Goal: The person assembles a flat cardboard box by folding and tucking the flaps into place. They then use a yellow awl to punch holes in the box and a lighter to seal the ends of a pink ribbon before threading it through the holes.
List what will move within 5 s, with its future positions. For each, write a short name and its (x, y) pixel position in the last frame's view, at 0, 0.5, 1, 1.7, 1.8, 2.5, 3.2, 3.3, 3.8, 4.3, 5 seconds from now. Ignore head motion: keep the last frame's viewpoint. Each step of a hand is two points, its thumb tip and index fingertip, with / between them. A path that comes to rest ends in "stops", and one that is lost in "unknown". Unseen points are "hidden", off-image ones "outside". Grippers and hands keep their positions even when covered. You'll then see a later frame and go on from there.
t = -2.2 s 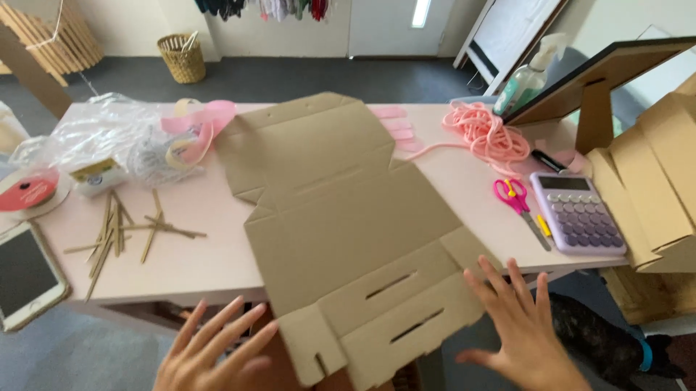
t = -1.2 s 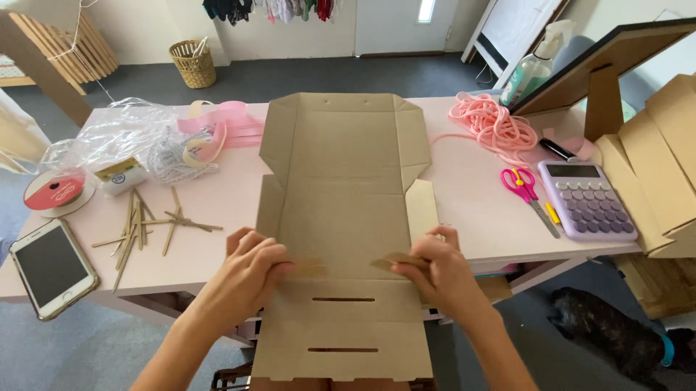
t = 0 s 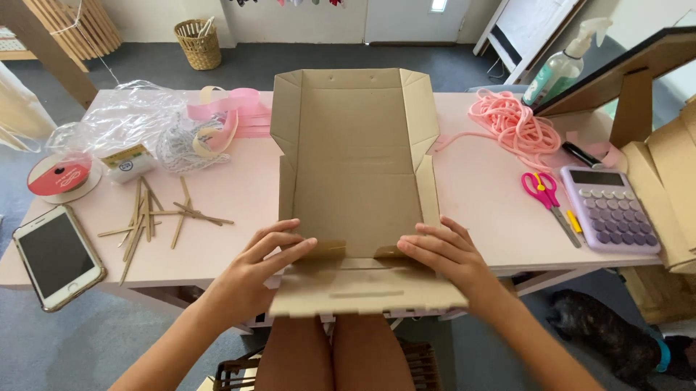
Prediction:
brown cardboard box: (357, 195) (359, 169) stops
left hand: (285, 268)/(312, 245) (309, 237)/(300, 218) (323, 230)/(318, 207) (344, 243)/(323, 207) (339, 244)/(315, 185) (316, 246)/(309, 189) (317, 246)/(311, 204) (314, 248)/(310, 207) (317, 240)/(309, 203) (323, 236)/(320, 200) (345, 268)/(340, 253)
right hand: (441, 269)/(403, 245) (410, 254)/(470, 199) (380, 261)/(388, 215) (378, 256)/(398, 207) (378, 257)/(426, 193) (393, 268)/(416, 181) (385, 263)/(386, 217) (387, 265)/(387, 213) (383, 246)/(373, 243) (383, 243)/(376, 222) (380, 263)/(381, 257)

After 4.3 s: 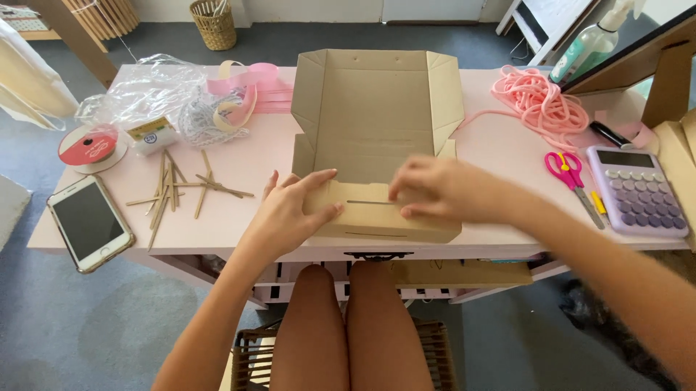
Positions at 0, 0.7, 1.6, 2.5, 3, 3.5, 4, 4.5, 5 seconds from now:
brown cardboard box: (376, 143) (376, 144) (373, 103) (374, 110) (372, 101) (388, 89) (388, 91) (379, 85) (378, 120)
left hand: (342, 207)/(339, 172) (362, 240)/(357, 225) (351, 195)/(368, 182) (384, 220)/(333, 190) (360, 211)/(331, 190) (282, 75)/(300, 75) (296, 86)/(276, 40) (296, 78)/(294, 51) (319, 69)/(320, 64)
right hand: (401, 215)/(394, 195) (396, 236)/(398, 230) (390, 189)/(381, 179) (387, 214)/(398, 186) (380, 214)/(403, 186) (519, 116)/(521, 91) (500, 104)/(487, 98) (468, 86)/(475, 71) (510, 48)/(451, 67)

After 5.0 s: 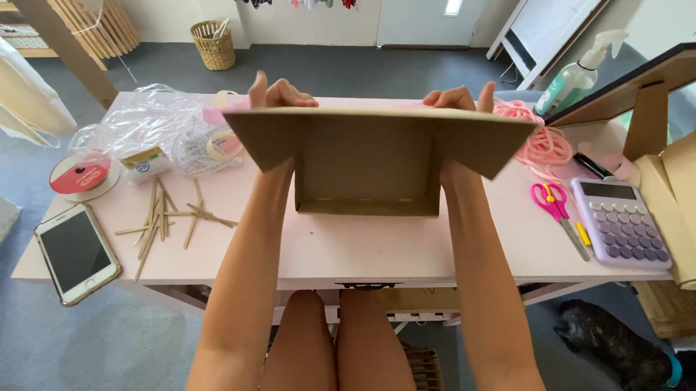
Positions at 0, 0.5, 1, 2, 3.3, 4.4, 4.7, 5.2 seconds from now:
brown cardboard box: (368, 157) (374, 148) (369, 150) (372, 151) (371, 180) (371, 193) stops
left hand: (310, 109)/(311, 104) (289, 98)/(313, 100) (288, 74)/(290, 8) (299, 60)/(292, 18) (277, 119)/(291, 102) (313, 238)/(312, 172) (308, 238)/(317, 188) (313, 208)/(322, 204)
right hand: (492, 93)/(437, 108) (479, 99)/(452, 78) (455, 106)/(457, 75) (458, 60)/(473, 28) (474, 124)/(427, 112) (439, 220)/(444, 173) (441, 222)/(441, 182) (434, 210)/(434, 205)

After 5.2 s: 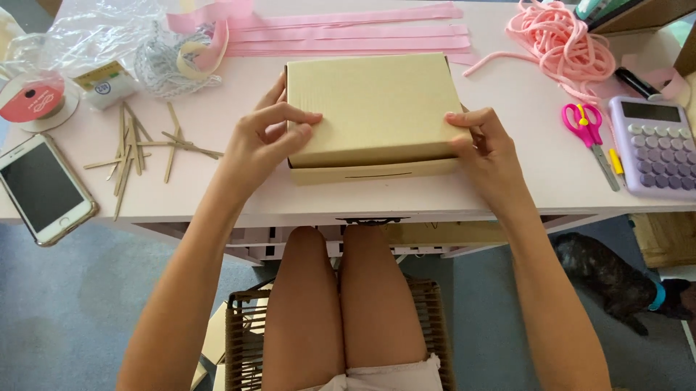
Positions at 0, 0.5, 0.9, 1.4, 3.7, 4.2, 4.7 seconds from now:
pink ribbon strip: (353, 16) (353, 16) (353, 16) (353, 16) (325, 18) outside (510, 206)
left hand: (309, 130)/(320, 125) (315, 140)/(321, 143) (297, 139)/(322, 123) (198, 214)/(218, 199) unknown
right hand: (455, 132)/(453, 126) (462, 135)/(446, 115) (465, 133)/(454, 110) (535, 190)/(534, 159) (413, 24)/(406, 13) outside (418, 278)/(424, 198)

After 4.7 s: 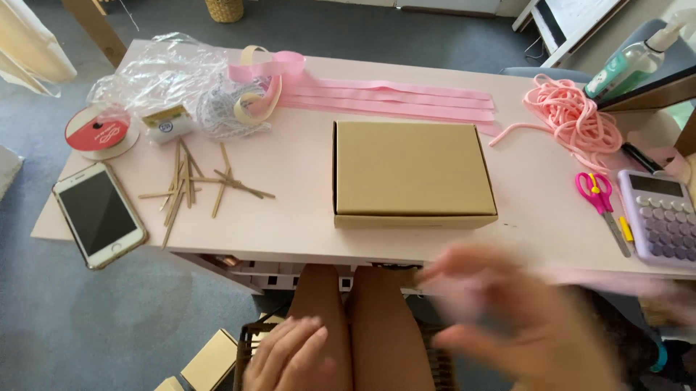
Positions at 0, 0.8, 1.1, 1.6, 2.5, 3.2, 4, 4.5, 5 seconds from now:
brown cardboard box: (413, 174) (411, 173) (407, 173) (393, 199) (403, 207) (396, 212) (403, 195) (407, 193) (395, 191)
pink ribbon strip: (555, 278) (350, 243) (341, 233) (310, 262) (320, 191) (300, 267) (332, 219) (408, 278) (407, 284)
left hand: (321, 365)/(323, 334) (361, 221)/(346, 202) (363, 220)/(330, 191) (336, 193)/(314, 162) (345, 189)/(321, 154) (340, 191)/(327, 155) (357, 208)/(316, 165) (445, 287)/(430, 261) (449, 286)/(426, 265)
right hand: (457, 331)/(463, 255) (485, 201)/(494, 179) (481, 214)/(491, 193) (477, 243)/(464, 250) (310, 167)/(334, 148) (352, 132)/(358, 128) (432, 277)/(480, 222) (427, 272)/(479, 229) (431, 269)/(439, 209)

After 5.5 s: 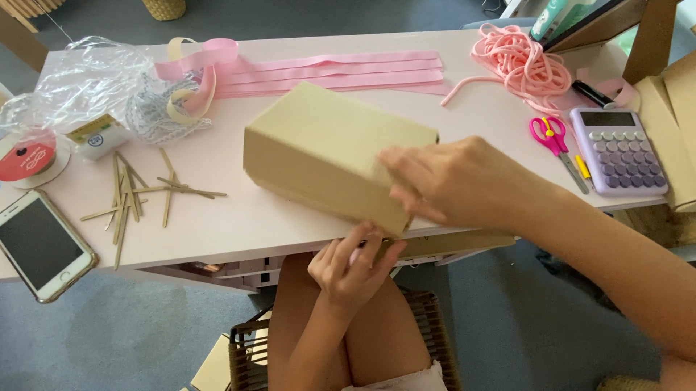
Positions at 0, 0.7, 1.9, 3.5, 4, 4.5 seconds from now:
brown cardboard box: (339, 155) (346, 145) (354, 143) (326, 97) (380, 140) (376, 160)
pink ribbon strip: (356, 256) hidden (366, 270) (307, 191) (252, 213) hidden
yellow awl: (582, 167) (582, 167) hidden hidden outside (550, 215)
left hand: (398, 242)/(383, 232) (290, 143)/(308, 136) (387, 169)/(386, 176) (346, 193)/(328, 190) (287, 208)/(265, 197) (311, 32)/(295, 10)
right hand: (399, 195)/(388, 156) (441, 247)/(459, 185) (591, 171)/(575, 150) unknown

